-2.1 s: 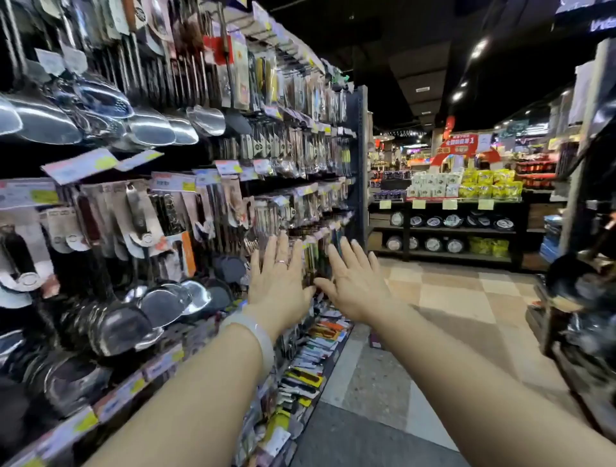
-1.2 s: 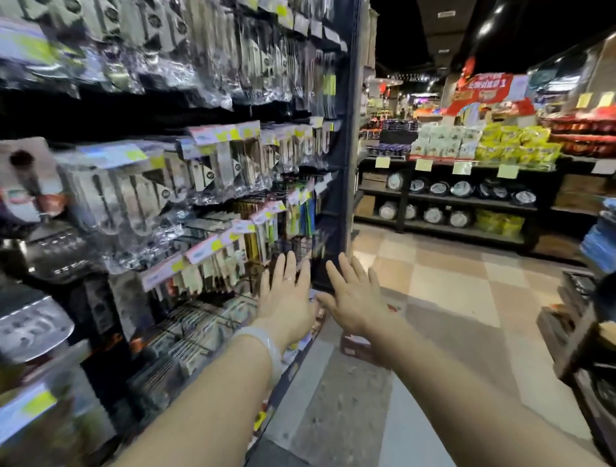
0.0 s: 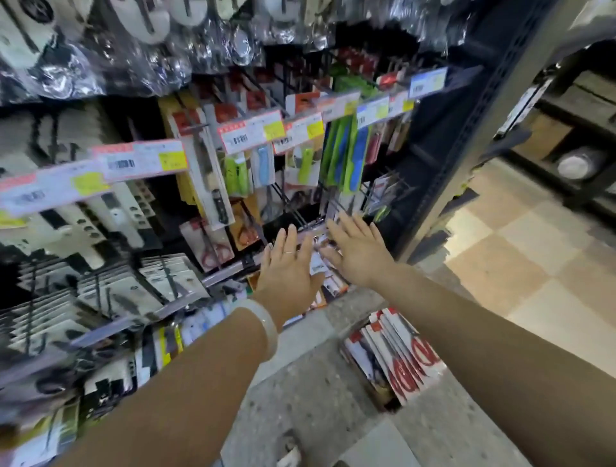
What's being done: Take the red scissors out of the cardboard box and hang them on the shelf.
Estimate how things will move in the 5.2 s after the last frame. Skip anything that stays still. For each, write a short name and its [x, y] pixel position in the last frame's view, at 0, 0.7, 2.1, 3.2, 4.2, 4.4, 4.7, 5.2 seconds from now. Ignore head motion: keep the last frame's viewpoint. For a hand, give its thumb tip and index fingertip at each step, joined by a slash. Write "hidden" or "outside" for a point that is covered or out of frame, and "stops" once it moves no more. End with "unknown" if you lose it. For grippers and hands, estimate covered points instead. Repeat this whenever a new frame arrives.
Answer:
red scissors in white pack: [412, 347] [412, 347] [397, 323] [366, 314] [376, 317] stops
left hand: [325, 265]/[308, 225] [393, 319]/[383, 300] [398, 326]/[396, 317] [368, 316]/[364, 307] [377, 321]/[372, 310] stops
right hand: [321, 244]/[328, 215] [397, 307]/[394, 296] [386, 311]/[401, 305] [406, 342]/[417, 336] [400, 341]/[413, 335] [403, 342]/[419, 336] [407, 346]/[422, 340] [407, 347]/[430, 343]

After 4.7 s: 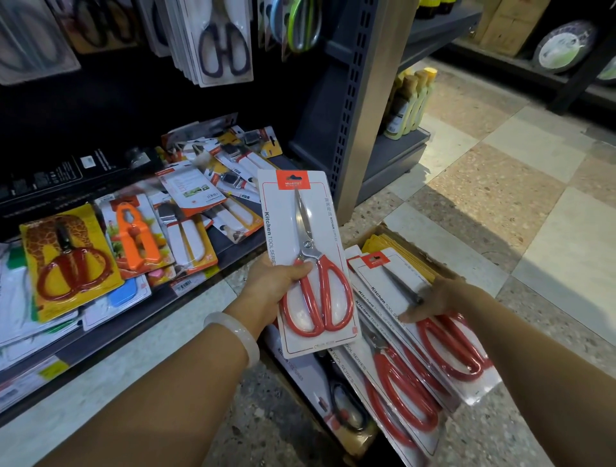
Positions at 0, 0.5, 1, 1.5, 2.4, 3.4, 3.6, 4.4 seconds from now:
red scissors in white pack: [307, 260] [308, 262] [202, 233] outside outside outside outside outside
red scissors in white pack: [425, 320] [441, 325] [323, 234] outside outside outside outside outside
left hand: [313, 266]/[300, 251] [315, 267]/[303, 251] [207, 242]/[198, 223] outside outside outside outside outside
right hand: [398, 316]/[422, 298] [400, 317]/[441, 302] [330, 222]/[330, 214] [46, 228]/[55, 186] outside outside outside outside

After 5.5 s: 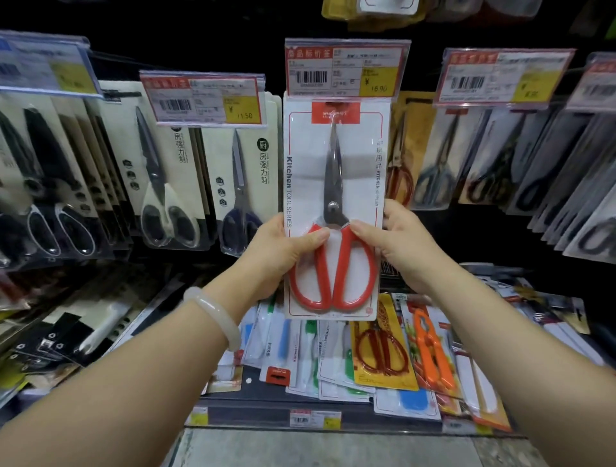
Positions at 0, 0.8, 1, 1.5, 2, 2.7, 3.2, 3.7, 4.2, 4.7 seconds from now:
red scissors in white pack: [334, 210] [331, 190] stops
red scissors in white pack: hidden hidden hidden outside outside outside outside outside [592, 464] [310, 333]
red scissors in white pack: hidden hidden hidden hidden hidden outside outside outside outside [440, 353]
left hand: [325, 236]/[317, 221] [407, 338]/[383, 288] [550, 409]/[529, 349] outside outside outside outside outside [562, 416]/[556, 416] [287, 300]/[301, 300]
right hand: [349, 223]/[354, 205] [424, 347]/[440, 321] [557, 430]/[571, 416] outside outside outside outside outside outside [435, 354]/[440, 322]

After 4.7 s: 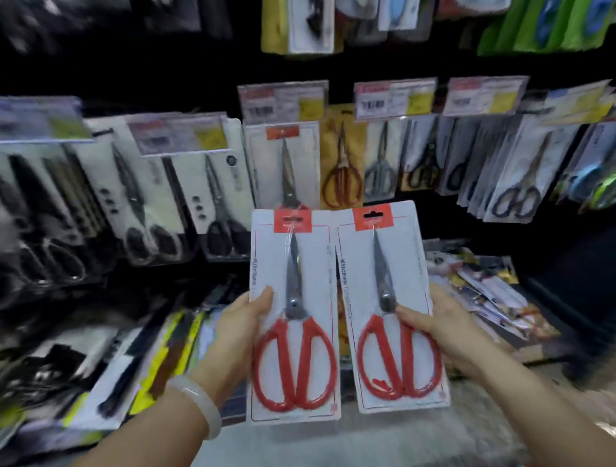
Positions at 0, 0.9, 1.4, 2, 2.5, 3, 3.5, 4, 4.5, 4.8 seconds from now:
red scissors in white pack: [295, 314] [216, 300] [229, 297] [285, 245] [291, 213] [292, 209] [293, 213] [297, 216] [295, 201] [295, 179]
red scissors in white pack: [390, 306] [300, 214] [296, 194] [287, 144] hidden hidden hidden hidden hidden hidden
left hand: [272, 291]/[283, 290] [203, 280]/[214, 280] [211, 279]/[223, 280] [264, 241]/[265, 240] [259, 202]/[257, 212] [260, 197]/[262, 207] [262, 199]/[260, 212] [263, 197]/[258, 212] [269, 195]/[267, 207] [296, 251]/[276, 261]
right hand: [391, 312]/[393, 288] [301, 222]/[315, 203] [312, 212]/[335, 216] [316, 244]/[316, 235] [319, 206]/[318, 194] [319, 203]/[318, 194] [323, 205]/[318, 194] [326, 191]/[315, 197] [323, 184]/[324, 199] [343, 231]/[362, 224]

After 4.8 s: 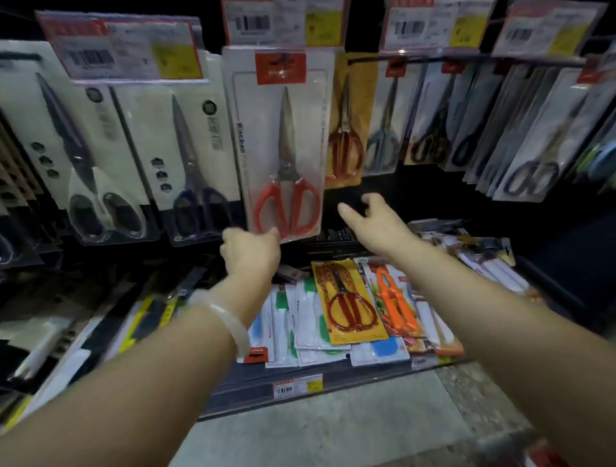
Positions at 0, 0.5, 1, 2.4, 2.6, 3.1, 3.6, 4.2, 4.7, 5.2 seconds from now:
red scissors in white pack: hidden outside outside outside [609, 381] [466, 290] [225, 280] [165, 281] [166, 277] [180, 278]
red scissors in white pack: hidden hidden hidden outside outside [548, 317] [341, 261] [298, 182] [292, 169] [290, 179]
left hand: [282, 225]/[258, 237] [576, 401]/[552, 364] outside [591, 396]/[565, 375] [566, 371]/[552, 355] [429, 293]/[427, 280] [227, 292]/[226, 273] [177, 290]/[175, 272] [183, 285]/[178, 268] [191, 288]/[189, 270]
right hand: [339, 201]/[360, 195] outside outside outside outside [559, 300]/[551, 286] [347, 239]/[344, 223] [307, 164]/[308, 143] [300, 166]/[299, 153] [300, 167]/[299, 155]

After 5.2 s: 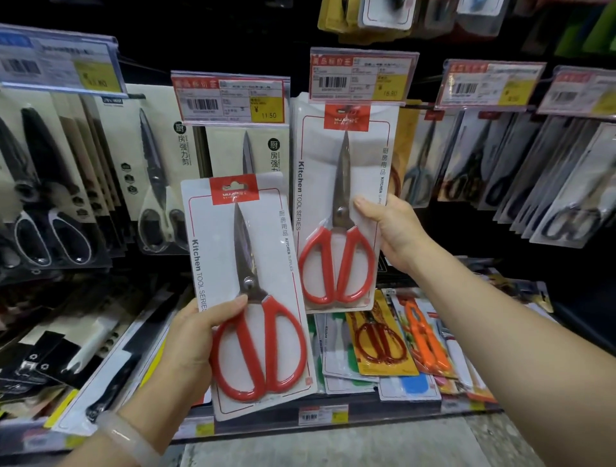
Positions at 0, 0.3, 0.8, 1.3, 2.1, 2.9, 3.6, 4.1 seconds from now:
red scissors in white pack: [250, 292] [252, 296] [247, 298] [252, 298] [248, 292] [354, 208] [336, 200] [341, 201]
red scissors in white pack: [341, 210] [350, 212] [345, 204] [351, 211] [379, 248] [446, 311] [436, 313] [412, 328]
left hand: [248, 302]/[247, 285] [250, 308]/[248, 288] [244, 307]/[243, 290] [249, 308]/[247, 289] [248, 301]/[246, 283] [348, 224]/[343, 208] [336, 215]/[323, 216] [401, 344]/[401, 335]
right hand: [352, 200]/[351, 190] [365, 181]/[363, 182] [361, 173]/[359, 181] [372, 175]/[370, 174] [390, 199]/[389, 213] [456, 270]/[450, 271] [447, 274]/[443, 276] [425, 282]/[421, 295]

